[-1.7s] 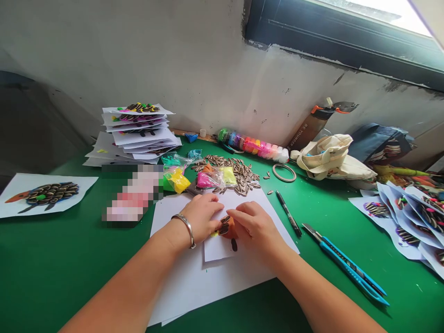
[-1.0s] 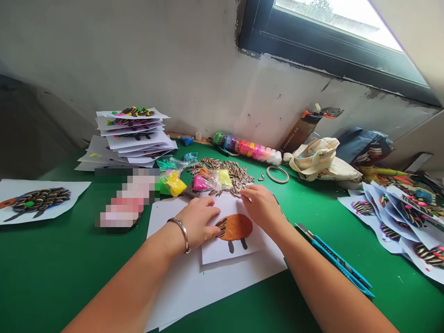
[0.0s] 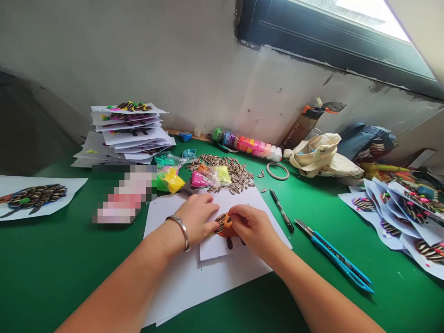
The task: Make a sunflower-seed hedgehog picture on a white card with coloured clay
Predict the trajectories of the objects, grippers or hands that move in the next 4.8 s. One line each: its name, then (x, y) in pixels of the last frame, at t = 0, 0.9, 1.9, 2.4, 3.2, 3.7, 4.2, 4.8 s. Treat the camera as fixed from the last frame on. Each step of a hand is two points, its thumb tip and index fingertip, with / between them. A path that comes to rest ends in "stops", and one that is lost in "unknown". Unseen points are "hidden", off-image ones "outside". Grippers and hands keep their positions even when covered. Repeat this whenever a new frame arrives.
striped sunflower seed: hidden hidden hidden hidden hidden (232, 185) (234, 218) (230, 221)
right hand: (235, 217)/(229, 223) (231, 223)/(225, 230) (231, 221)/(229, 232) (233, 219)/(229, 229) (242, 198)/(235, 202) (236, 191)/(234, 197) (236, 221)/(236, 225) (236, 225)/(226, 230)

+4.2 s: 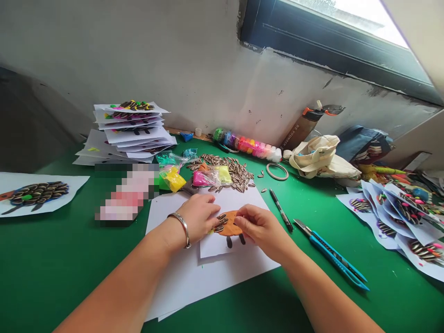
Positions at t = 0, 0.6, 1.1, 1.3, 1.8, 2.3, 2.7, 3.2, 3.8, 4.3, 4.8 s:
striped sunflower seed: (234, 217) (230, 220) (226, 222) (226, 222) (226, 222) (224, 222) (227, 222) (226, 222) (227, 220) (227, 220) hidden
striped sunflower seed: (264, 190) (264, 190) (264, 190) (264, 190) (264, 190) (264, 190) (264, 190) (264, 190) (262, 189) (261, 188) (228, 227)
left hand: (220, 219)/(217, 219) (219, 228)/(218, 220) (219, 226)/(219, 219) (220, 227)/(218, 219) (220, 226)/(218, 220) (219, 227)/(218, 219) (219, 227)/(219, 219) (219, 227)/(219, 220) (219, 225)/(219, 218) (219, 223)/(219, 216) (220, 228)/(219, 219)
right hand: (237, 220)/(237, 224) (237, 224)/(227, 229) (239, 227)/(222, 232) (236, 225)/(222, 231) (234, 224)/(222, 230) (229, 226)/(221, 235) (233, 224)/(231, 234) (234, 223)/(233, 234) (262, 199)/(257, 201) (265, 190)/(262, 194) (236, 229)/(225, 230)

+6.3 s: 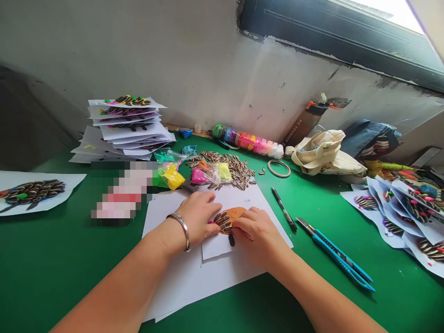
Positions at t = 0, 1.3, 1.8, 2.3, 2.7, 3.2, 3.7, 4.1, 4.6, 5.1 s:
left hand: (219, 227)/(218, 218) (220, 218)/(220, 214) (214, 218)/(217, 222) (216, 213)/(219, 213) (216, 211)/(220, 209) (207, 207)/(218, 210) (209, 218)/(211, 221) (209, 219)/(211, 221) (210, 219)/(212, 223) (213, 220)/(212, 224)
right hand: (233, 226)/(233, 234) (256, 206)/(251, 201) (259, 209)/(248, 204) (258, 209)/(247, 207) (256, 209)/(247, 208) (231, 231)/(218, 223) (220, 233)/(211, 224) (225, 229)/(214, 220) (228, 225)/(218, 220) (244, 218)/(235, 211)

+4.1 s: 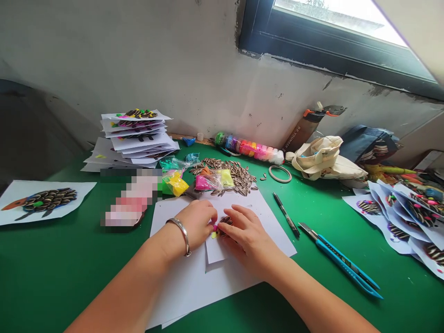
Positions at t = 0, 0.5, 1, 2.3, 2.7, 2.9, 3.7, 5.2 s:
right hand: (229, 234)/(218, 226) (232, 231)/(222, 226) (248, 223)/(238, 216) (254, 217)/(248, 219) (253, 218)/(248, 221) (252, 218)/(248, 223) (252, 220)/(249, 225) (254, 214)/(247, 214)

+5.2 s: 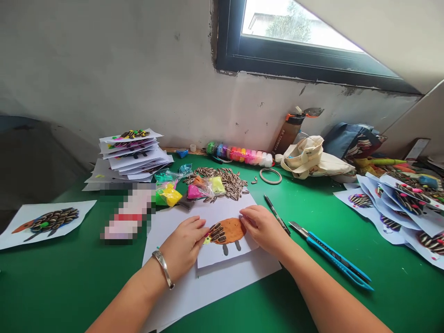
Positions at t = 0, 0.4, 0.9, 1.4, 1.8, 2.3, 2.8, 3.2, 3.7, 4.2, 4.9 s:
striped sunflower seed: hidden hidden hidden hidden hidden (234, 195) (227, 198) (229, 215) (226, 218) (221, 220) (219, 222)
left hand: (204, 235)/(211, 230) (206, 238)/(213, 235) (209, 245)/(213, 238) (209, 245)/(212, 236) (210, 245)/(212, 227) (211, 250)/(213, 220) (213, 253)/(214, 223) (216, 241)/(214, 225) (220, 241)/(219, 221) (217, 239)/(217, 219) (218, 243)/(219, 221)
right hand: (244, 218)/(238, 219) (244, 218)/(238, 222) (243, 219)/(238, 222) (243, 218)/(238, 222) (243, 218)/(238, 222) (238, 198)/(237, 203) (235, 204)/(230, 206) (232, 215)/(228, 217) (234, 217)/(224, 217) (228, 219)/(221, 220) (225, 221)/(219, 224)

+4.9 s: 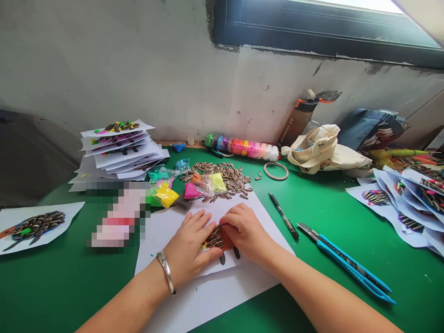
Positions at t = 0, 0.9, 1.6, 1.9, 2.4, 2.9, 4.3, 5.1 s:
left hand: (218, 249)/(219, 224) (200, 229)/(212, 223) (204, 227)/(211, 228) (206, 226)/(207, 228) (195, 223)/(204, 224) (195, 226)/(203, 235) (202, 230)/(208, 229) (203, 233)/(208, 229)
right hand: (226, 225)/(219, 228) (233, 219)/(226, 220) (234, 219)/(228, 220) (234, 219)/(227, 222) (215, 222)/(219, 229) (215, 243)/(205, 223) (215, 230)/(217, 243) (216, 236)/(221, 246)

